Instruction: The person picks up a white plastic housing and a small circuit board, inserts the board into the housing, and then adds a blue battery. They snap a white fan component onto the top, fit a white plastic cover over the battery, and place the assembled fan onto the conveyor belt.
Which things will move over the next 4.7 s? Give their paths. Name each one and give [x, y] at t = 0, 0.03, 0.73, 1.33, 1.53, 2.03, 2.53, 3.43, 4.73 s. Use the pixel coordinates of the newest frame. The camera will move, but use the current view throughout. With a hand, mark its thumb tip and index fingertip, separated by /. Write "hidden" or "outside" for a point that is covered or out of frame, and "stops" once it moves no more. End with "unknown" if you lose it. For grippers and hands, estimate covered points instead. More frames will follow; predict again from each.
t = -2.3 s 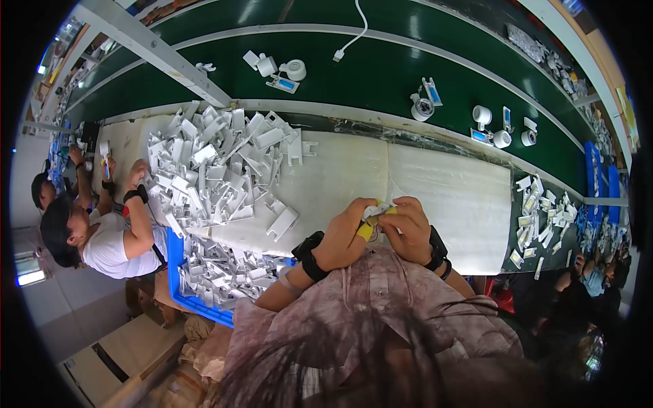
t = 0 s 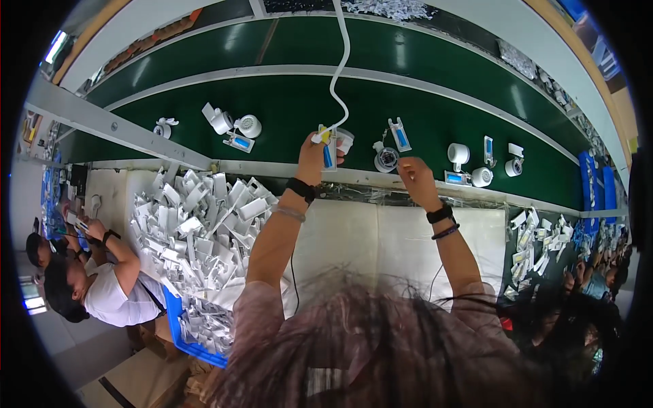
white mini fan assembly with blue battery: [336, 146] [335, 141] [247, 141] stops
white mini fan assembly with blue battery: [392, 149] [392, 149] [356, 171] [355, 308] [354, 323] [352, 317] [354, 326] [356, 343] [351, 358]
left hand: [325, 138]/[330, 136] [323, 131]/[328, 129] [320, 236]/[311, 218] [356, 269]/[349, 240] [345, 266]/[351, 247] [348, 272]/[353, 258] [347, 287]/[355, 266] [349, 298]/[359, 275] [361, 299]/[363, 279]
right hand: [399, 173]/[399, 163] [399, 162]/[400, 153] [365, 161]/[361, 156] [376, 275]/[360, 264] [375, 292]/[366, 283] [380, 271]/[378, 267] [374, 289]/[370, 283] [370, 292]/[369, 292] [372, 293]/[372, 294]

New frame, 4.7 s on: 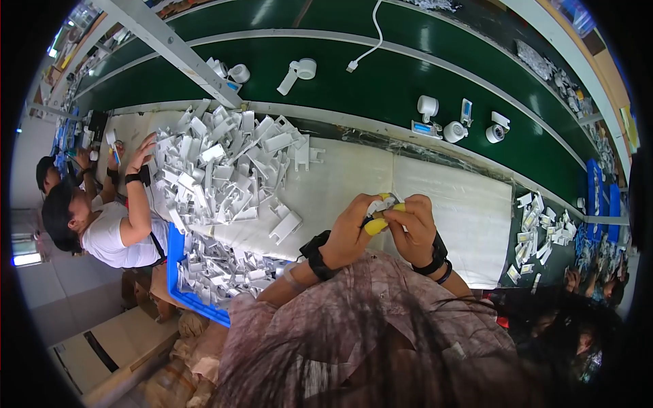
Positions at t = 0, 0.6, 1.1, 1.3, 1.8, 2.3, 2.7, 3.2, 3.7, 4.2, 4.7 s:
white mini fan assembly with blue battery: [381, 209] [382, 162] [347, 79] [339, 65] [276, 61] stops
white mini fan assembly with blue battery: [425, 116] [425, 116] [425, 116] [414, 111] [380, 158] [383, 208] [380, 206] [385, 204] [387, 207] stops
left hand: [377, 218]/[380, 199] [369, 170]/[375, 172] [330, 81]/[329, 77] [323, 89]/[313, 80] [371, 179]/[353, 148] [370, 191]/[379, 184] [380, 209]/[384, 194] [371, 206]/[381, 190] [373, 215]/[384, 195] [373, 217]/[386, 201] [385, 221]/[386, 202]
right hand: [387, 217]/[388, 212] [393, 194]/[394, 181] [427, 131]/[420, 121] [427, 128]/[420, 121] [393, 160]/[391, 165] [392, 202]/[379, 206] [386, 216]/[391, 209] [395, 212]/[397, 203] [393, 216]/[395, 211] stops

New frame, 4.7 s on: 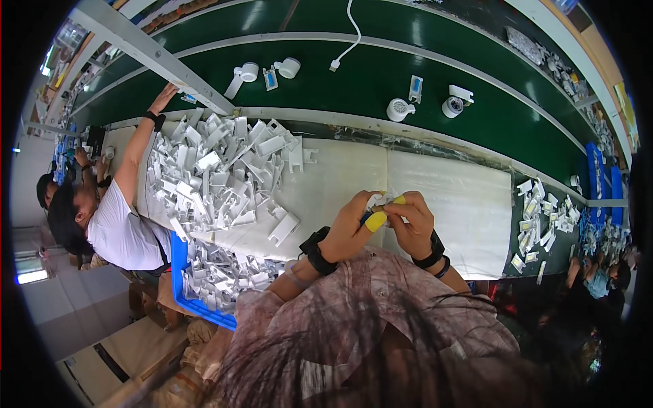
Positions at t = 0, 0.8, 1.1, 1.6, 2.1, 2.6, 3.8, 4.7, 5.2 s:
white mini fan assembly with blue battery: [379, 205] [363, 156] [331, 80] [262, 70] stops
white mini fan assembly with blue battery: [406, 101] [406, 101] [406, 101] [389, 91] [376, 157] [369, 211] [364, 210] [374, 207] [373, 207]
left hand: [380, 217]/[380, 198] [355, 155]/[359, 144] [335, 99]/[330, 81] [343, 169]/[342, 153] [360, 174]/[341, 143] [370, 206]/[369, 180] [356, 200]/[364, 190] [365, 217]/[374, 194] [373, 213]/[377, 188]
right hand: [386, 213]/[388, 207] [386, 192]/[387, 179] [401, 148]/[402, 140] [400, 99]/[399, 107] [389, 168]/[389, 172] [388, 218]/[385, 213] [385, 206]/[386, 198] [380, 215]/[382, 208] [384, 212]/[384, 206]

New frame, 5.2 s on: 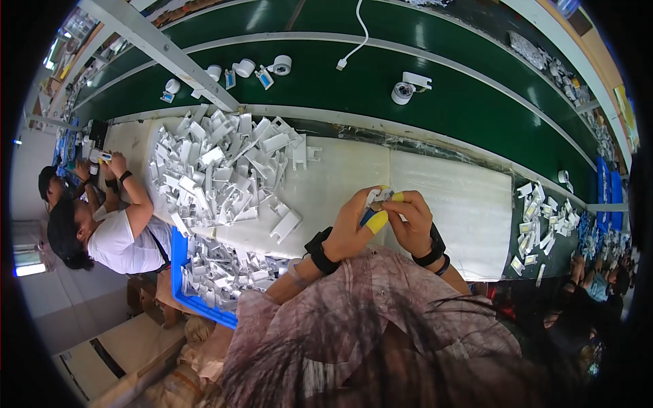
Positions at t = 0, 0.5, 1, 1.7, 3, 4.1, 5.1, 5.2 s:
white mini fan assembly with blue battery: [377, 203] [382, 199] [383, 186] [323, 67] [308, 71] stops
white mini fan assembly with blue battery: [408, 89] [408, 89] [408, 89] [408, 89] [394, 200] [380, 199] stops
left hand: [376, 211]/[380, 186] [382, 214]/[381, 192] [374, 203]/[378, 192] [329, 95]/[322, 77] [382, 207]/[387, 184] [371, 206]/[374, 190] unknown
right hand: [387, 211]/[387, 204] [388, 212]/[388, 205] [383, 206]/[385, 201] [403, 111]/[403, 115] [402, 190]/[397, 195] [391, 207]/[392, 201] stops

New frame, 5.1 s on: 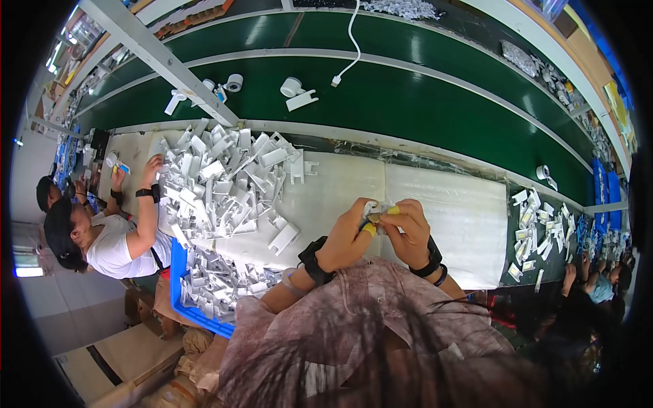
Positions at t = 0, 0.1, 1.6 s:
white mini fan assembly with blue battery: [377, 213] [377, 214] [346, 214]
right hand: [385, 221]/[386, 216] [385, 221]/[386, 216] [351, 162]/[350, 152]

